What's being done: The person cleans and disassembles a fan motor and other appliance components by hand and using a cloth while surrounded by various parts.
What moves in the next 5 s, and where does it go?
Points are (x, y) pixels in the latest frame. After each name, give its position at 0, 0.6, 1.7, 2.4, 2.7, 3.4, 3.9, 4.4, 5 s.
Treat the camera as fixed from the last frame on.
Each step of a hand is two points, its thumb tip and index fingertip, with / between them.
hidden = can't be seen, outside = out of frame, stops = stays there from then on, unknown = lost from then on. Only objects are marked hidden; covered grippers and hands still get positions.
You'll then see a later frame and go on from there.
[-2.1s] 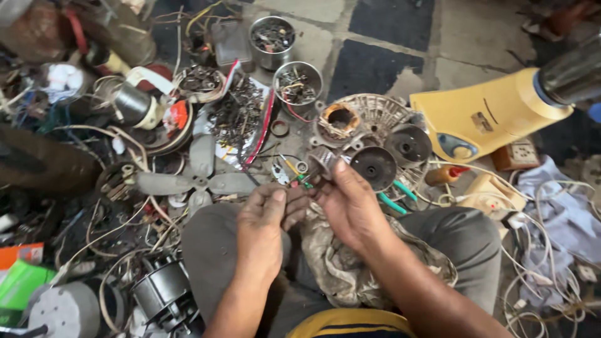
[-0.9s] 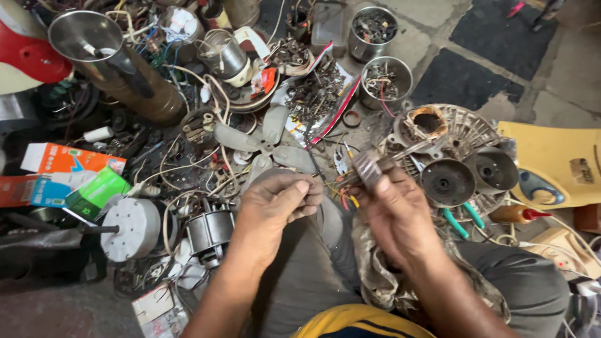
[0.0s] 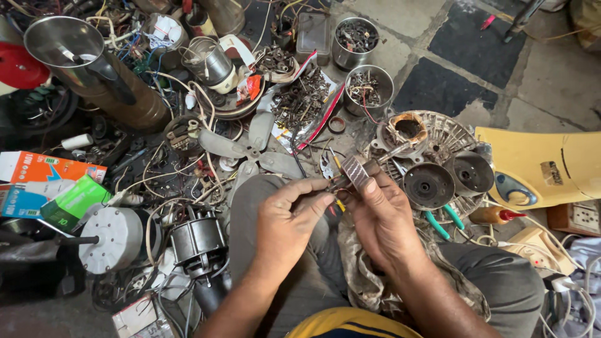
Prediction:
motor rotor with shaft: (355, 172) (355, 173) (356, 174) (419, 148) (453, 156) (443, 173) (436, 232) (415, 259) (471, 159)
round metal motor end cover: (470, 174) (470, 174) (470, 174) (470, 174) (470, 174) (470, 174) (470, 174) (470, 174) (480, 192)
left hand: (329, 199)/(327, 183) (339, 193)/(334, 178) (264, 223)/(261, 220) (277, 97)/(278, 95) (277, 74)/(276, 74) (456, 195)/(456, 148) (439, 252)/(444, 213) (435, 279)/(426, 241) (476, 174)/(470, 146)
right hand: (371, 183)/(357, 165) (371, 183)/(358, 168) (372, 182)/(356, 172) (435, 160)/(419, 146) (456, 162)/(454, 150) (462, 181)/(446, 178) (465, 222)/(454, 226) (473, 247)/(462, 246) (498, 221)/(512, 215)

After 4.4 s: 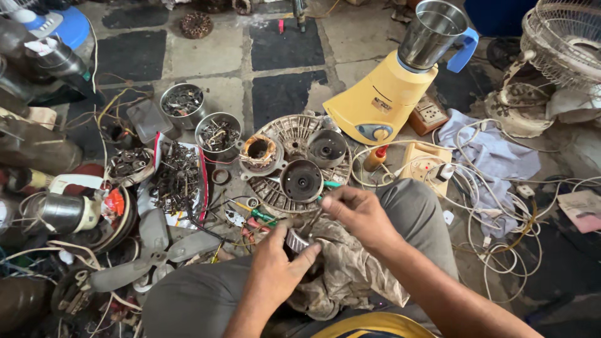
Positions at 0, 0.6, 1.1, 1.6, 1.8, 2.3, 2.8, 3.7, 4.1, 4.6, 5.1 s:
motor rotor with shaft: (298, 242) (295, 139) hidden hidden hidden hidden (301, 123) (296, 117) stops
round metal motor end cover: (326, 148) (337, 150) (370, 136) (376, 132) (380, 131) (379, 135) (379, 137) (356, 132) (287, 150) (277, 173) (273, 167)
dirty beige cloth: (346, 270) (346, 270) (346, 270) (346, 270) (346, 270) (346, 270) (346, 270) (346, 270) (313, 264) (299, 214) (303, 225)
left hand: (316, 246)/(297, 223) (304, 147)/(286, 130) (302, 138)/(298, 132) (307, 145)/(301, 138) (315, 132)/(302, 128) (309, 135)/(305, 120) (304, 137)/(304, 104) (317, 110)/(320, 105) (263, 133)/(287, 126) (258, 155)/(293, 154) (253, 166)/(283, 152)
right hand: (328, 201)/(327, 205) (348, 165)/(353, 155) (381, 157)/(384, 145) (389, 154)/(393, 142) (393, 152)/(399, 141) (393, 150)/(399, 141) (392, 152)/(397, 145) (375, 153)/(378, 140) (339, 252)/(332, 222) (319, 209)/(312, 170) (310, 189)/(307, 177)

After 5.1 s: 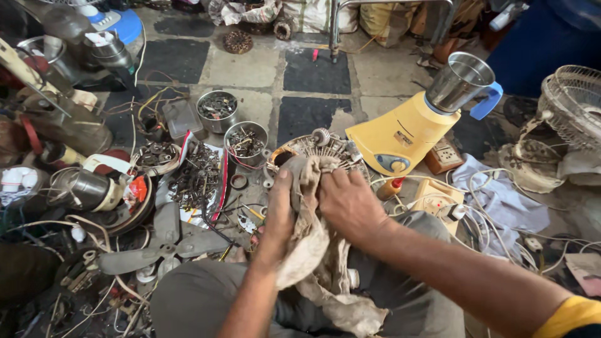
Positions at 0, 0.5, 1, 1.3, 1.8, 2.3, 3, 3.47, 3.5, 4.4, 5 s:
round metal motor end cover: (295, 178) (270, 179) (264, 180) (268, 179) (270, 177) (274, 178) (272, 184) (258, 200) (258, 200) (253, 198) (284, 191)
dirty beige cloth: (315, 239) (315, 257) (315, 281) stops
left hand: (284, 173)/(312, 165) (238, 167)/(267, 152) (227, 167)/(256, 151) (232, 169)/(258, 154) (239, 172)/(259, 158) (291, 200)/(250, 155) (274, 195)/(255, 166) (272, 211)/(244, 183) (271, 210)/(244, 183) (212, 195)/(244, 176) (306, 210)/(266, 177)
right hand: (330, 204)/(329, 192) (331, 246)/(313, 228) (288, 199)/(281, 184) (263, 190)/(258, 177) (264, 182)/(266, 174) (276, 183)/(270, 174) (268, 185)/(266, 180) (259, 195)/(254, 195) (259, 195)/(254, 195) (292, 195)/(288, 187) (327, 178)/(321, 180)

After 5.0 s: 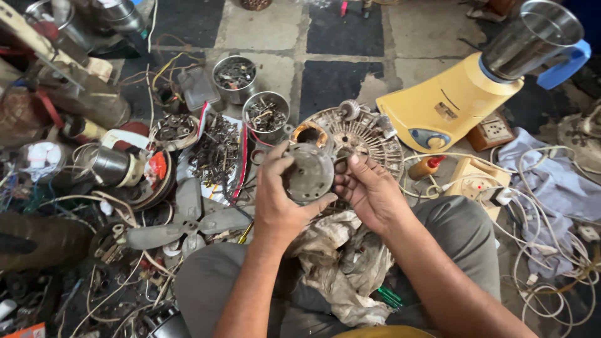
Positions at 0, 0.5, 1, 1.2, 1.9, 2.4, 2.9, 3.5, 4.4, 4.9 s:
motor rotor with shaft: (349, 110) (349, 110) (349, 110) (354, 112) (381, 132) (381, 140) (390, 126) hidden hidden hidden
round metal motor end cover: (307, 173) (352, 166) (397, 156) (398, 159) (398, 159) (398, 159) (398, 159) (396, 161) (436, 138) (438, 140)
left hand: (332, 197)/(288, 161) (372, 192)/(346, 157) (356, 118)/(345, 90) (363, 114)/(353, 97) (427, 143)/(418, 114) (422, 159)/(422, 125) (405, 145)/(407, 101) (359, 135)/(355, 115) (351, 131)/(351, 112) (359, 132)/(354, 99)
right hand: (356, 160)/(349, 162) (394, 149)/(382, 147) (392, 171)/(393, 168) (391, 171)/(393, 166) (457, 122)/(449, 110) (447, 138)/(441, 127) (419, 132)/(414, 119) (419, 166)/(417, 161) (457, 153)/(450, 144) (460, 153)/(454, 142)

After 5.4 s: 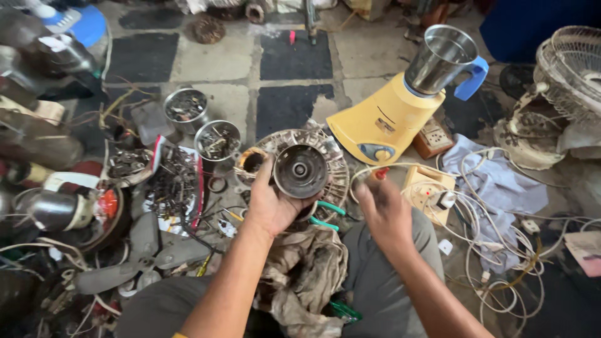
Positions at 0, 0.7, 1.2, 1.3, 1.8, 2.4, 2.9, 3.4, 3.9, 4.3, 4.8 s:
round metal motor end cover: (300, 171) (290, 208) (275, 178) (280, 174) (304, 179) (297, 173) (262, 160) (275, 174) (280, 166) (244, 174) (260, 179)
dirty beige cloth: (302, 277) (314, 247) (309, 199) (316, 198) (323, 250) (335, 250) (352, 211) (304, 228) (315, 252) (393, 225) (284, 181)
left hand: (270, 152)/(308, 151) (279, 186)/(312, 187) (267, 170)/(288, 157) (277, 173)/(286, 151) (314, 199)/(302, 148) (291, 171)/(302, 145) (219, 140)/(255, 131) (259, 148)/(287, 150) (291, 167)/(289, 143) (198, 156)/(242, 134) (264, 167)/(273, 152)
right hand: (355, 197)/(362, 187) (313, 272)/(304, 209) (310, 230)/(301, 170) (314, 225)/(310, 171) (331, 205)/(317, 183) (337, 189)/(327, 182) (359, 175)/(373, 152) (308, 222)/(288, 168) (309, 227)/(306, 191) (336, 207)/(354, 171) (301, 218)/(295, 200)

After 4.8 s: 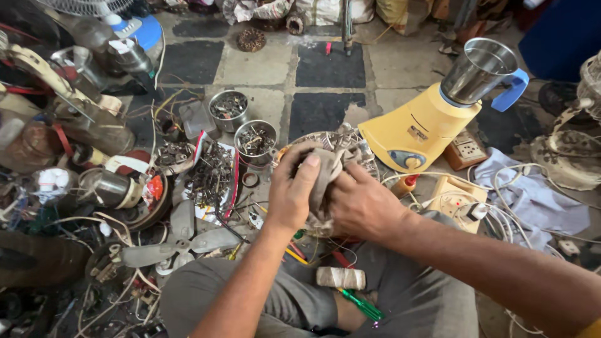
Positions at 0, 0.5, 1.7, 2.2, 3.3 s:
round metal motor end cover: (305, 171) (326, 186) (252, 155) (268, 167) (287, 113)
dirty beige cloth: (329, 174) (329, 237) (308, 312) (315, 280) (315, 280)
left hand: (311, 159)/(318, 147) (336, 174)/(336, 152) (216, 144)/(246, 135) (232, 157)/(260, 146) (244, 103)/(276, 90)
right hand: (337, 214)/(333, 196) (342, 234)/(337, 224) (311, 300)/(309, 266) (354, 224)/(355, 217) (554, 213)/(554, 212)

